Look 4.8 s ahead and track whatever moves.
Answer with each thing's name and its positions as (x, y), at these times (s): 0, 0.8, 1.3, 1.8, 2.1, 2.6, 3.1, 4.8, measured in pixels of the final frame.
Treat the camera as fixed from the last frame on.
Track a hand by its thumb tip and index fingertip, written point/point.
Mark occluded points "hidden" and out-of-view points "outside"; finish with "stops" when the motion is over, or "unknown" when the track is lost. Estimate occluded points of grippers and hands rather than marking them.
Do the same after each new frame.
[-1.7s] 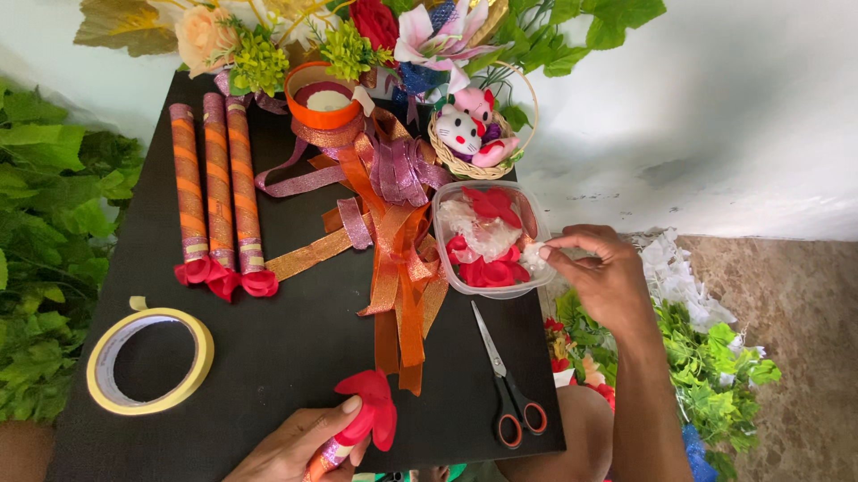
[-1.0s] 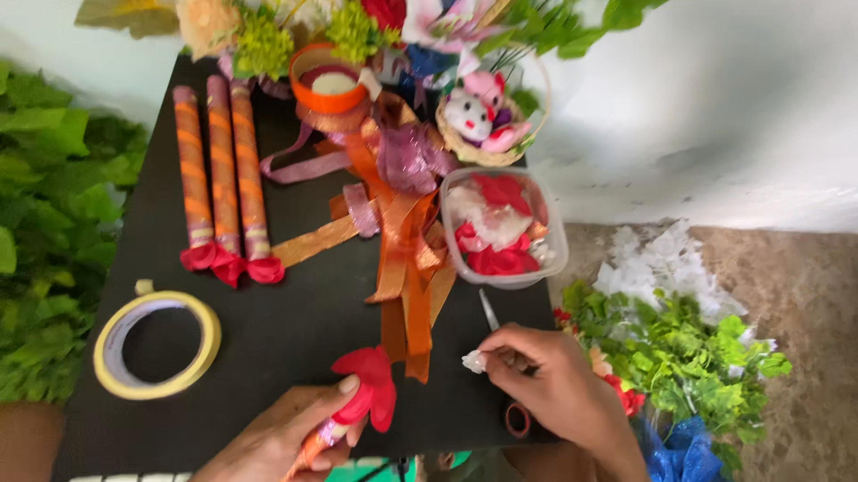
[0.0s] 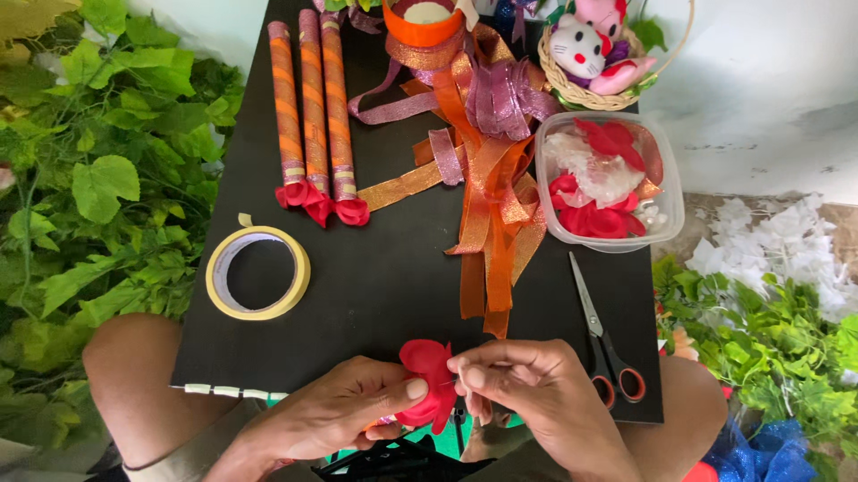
ribbon-wrapped tube with red flower tip: (351, 428) (354, 426) (358, 428) (358, 427) (353, 421) (341, 430) (332, 431) (399, 401)
small white flower piece: (460, 380) (447, 389) (446, 390) (452, 398) (449, 400) hidden hidden hidden
left hand: (431, 381)/(394, 417) (436, 389)/(395, 424) (409, 404)/(403, 418) (436, 397)/(416, 427) (422, 426)/(399, 428) (446, 444)/(442, 447) (457, 445)/(371, 444) unknown
right hand: (466, 372)/(450, 370) (451, 387)/(435, 373) (453, 385)/(444, 385) (450, 398)/(449, 395) (450, 404)/(446, 371) (439, 423)/(412, 379) (452, 439)/(461, 426) (390, 418)/(378, 419)

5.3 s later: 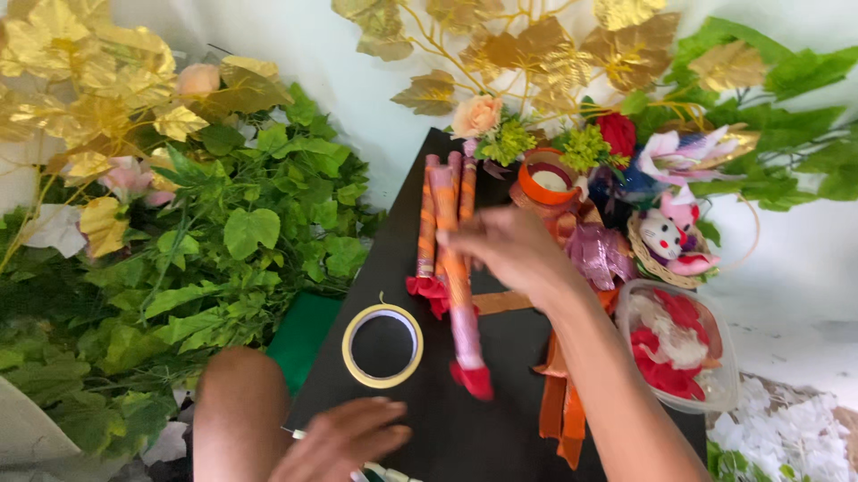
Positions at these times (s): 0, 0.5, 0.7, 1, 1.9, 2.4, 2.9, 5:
ribbon-wrapped tube with red flower tip: (456, 274) (437, 226) (439, 229) (449, 230) (447, 232) (446, 219) stops
left hand: (385, 463)/(401, 440) (272, 475)/(258, 456) (278, 468)/(267, 447) (270, 458)/(253, 446) (265, 444)/(253, 441) (259, 447)/(255, 442) (241, 455)/(237, 457) outside
right hand: (438, 241)/(457, 260) (400, 197)/(422, 174) (403, 203)/(435, 171) (418, 201)/(438, 172) (410, 202)/(431, 154) (441, 276)/(456, 273) outside unknown

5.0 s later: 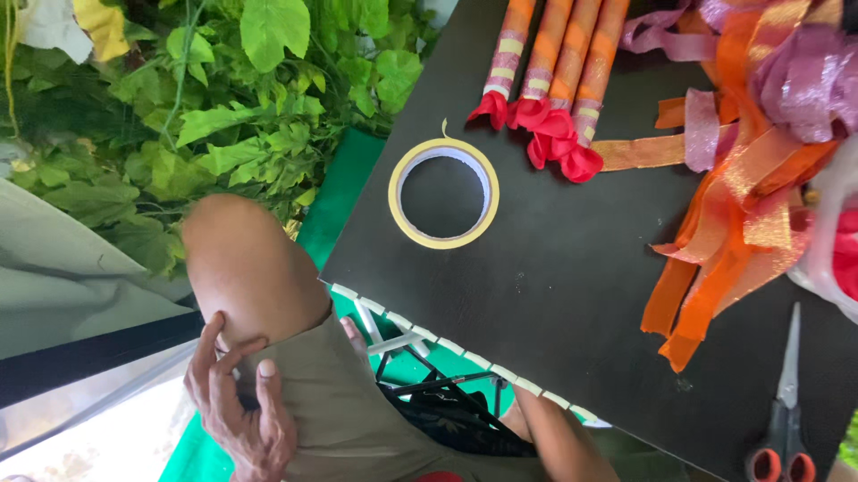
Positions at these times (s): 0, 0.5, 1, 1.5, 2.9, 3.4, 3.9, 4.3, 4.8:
plain white tube: hidden hidden (433, 340) (502, 363) (570, 275) (569, 301) (602, 270) (758, 161) (753, 134)
sheer orange ribbon strip: (717, 274) (717, 274) (717, 274) (715, 271) outside (801, 217) outside outside outside

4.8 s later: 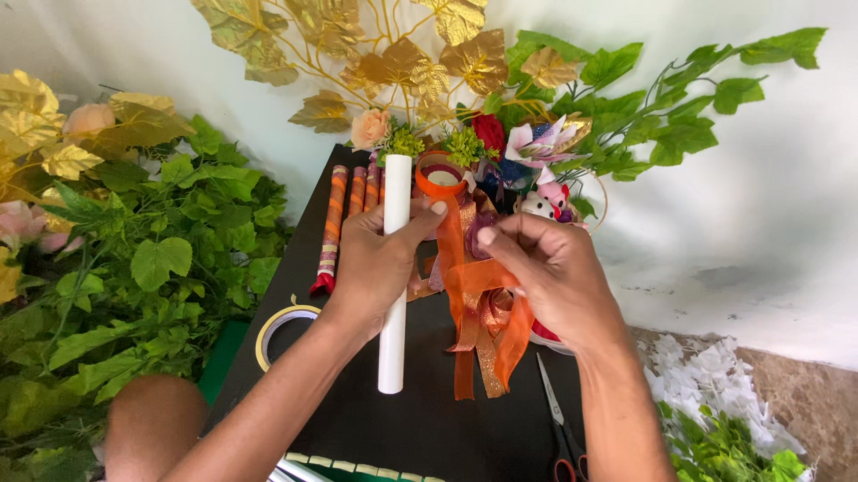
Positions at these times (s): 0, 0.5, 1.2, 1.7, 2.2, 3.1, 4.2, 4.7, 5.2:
plain white tube: (394, 274) (438, 308) (431, 277) (426, 160) (388, 167) (414, 252) (377, 387) (379, 423) (401, 383)
sheer orange ribbon strip: (472, 274) (478, 249) (477, 238) (491, 194) (463, 212) (530, 262) (437, 363) (446, 378) (467, 352)
left hand: (442, 207)/(436, 213) (475, 226)/(471, 239) (485, 213)/(481, 217) (501, 100)/(484, 108) (430, 116)/(426, 126) (445, 221)/(435, 234) (445, 340)/(447, 358) (454, 384)/(454, 405) (444, 308)/(441, 344)
right hand: (480, 237)/(479, 254) (511, 205)/(514, 193) (490, 222)/(503, 183) (493, 253)/(487, 251) (493, 277)/(492, 274) (597, 261)/(596, 256) (482, 423)/(461, 398) (461, 347)/(461, 334) (471, 330)/(466, 322)

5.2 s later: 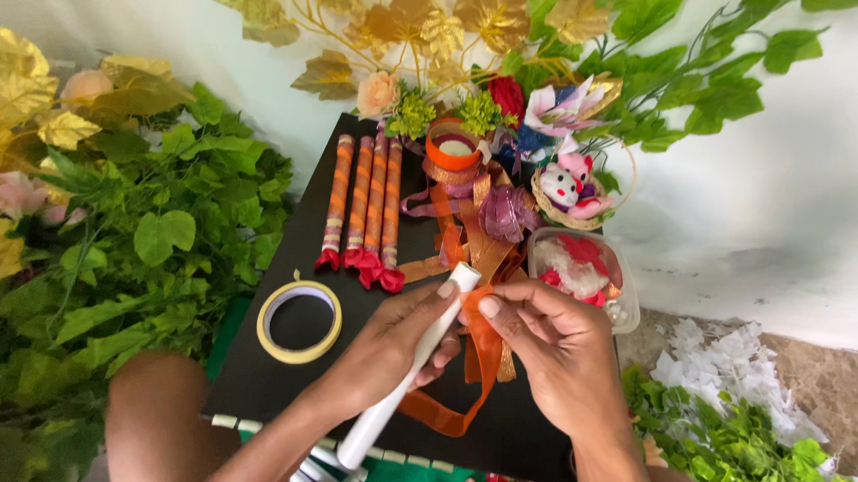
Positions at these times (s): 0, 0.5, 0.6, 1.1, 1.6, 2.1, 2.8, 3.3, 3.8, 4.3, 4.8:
plain white tube: (408, 367) (411, 350) (411, 351) (408, 360) (409, 361) (408, 360) (397, 356) (372, 334) (377, 345) (408, 365) (408, 359)
sheer orange ribbon strip: (480, 335) (463, 325) (462, 327) (461, 339) (462, 339) (462, 340) (455, 327) (424, 316) (434, 323) (456, 338) (457, 331)
left hand: (455, 287)/(451, 326) (452, 282)/(477, 314) (450, 283)/(481, 317) (456, 294)/(455, 338) (454, 293)/(467, 331) (458, 303)/(458, 338) (447, 295)/(450, 334) (416, 275)/(397, 314) (428, 296)/(409, 339) (459, 317)/(434, 356) (457, 313)/(436, 349)
right hand: (485, 310)/(479, 302) (466, 305)/(474, 295) (467, 307)/(477, 300) (468, 314)/(470, 279) (467, 314)/(466, 286) (468, 315)/(466, 288) (466, 309)/(466, 275) outside outside/(459, 481) (479, 318)/(477, 318) (474, 310)/(476, 309)

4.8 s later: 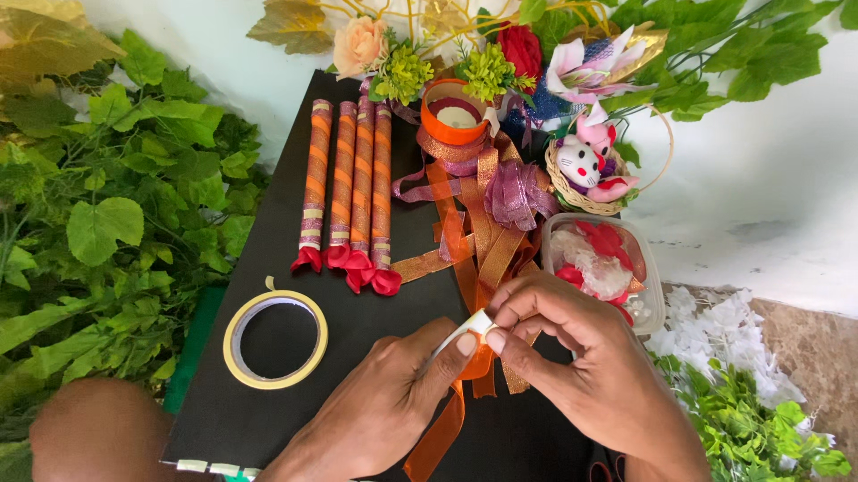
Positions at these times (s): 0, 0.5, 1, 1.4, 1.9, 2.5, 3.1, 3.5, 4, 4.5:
plain white tube: (412, 398) (413, 395) (414, 393) (413, 393) (420, 397) (418, 393) (419, 391) (422, 387) stops
left hand: (470, 340)/(443, 380) (471, 335)/(445, 381) (470, 334)/(450, 379) (469, 333)/(447, 376) (477, 343)/(449, 380) (475, 332)/(461, 380) (474, 334)/(449, 380) (474, 331)/(446, 375) (474, 338)/(473, 362) (473, 329)/(452, 370)
right hand: (493, 341)/(496, 339) (494, 344)/(500, 333) (489, 340)/(487, 317) (488, 333)/(487, 315) (496, 323)/(494, 332) (482, 333)/(463, 307) (485, 338)/(468, 298) (485, 327)/(470, 295) (492, 316)/(469, 316) (485, 322)/(465, 282)

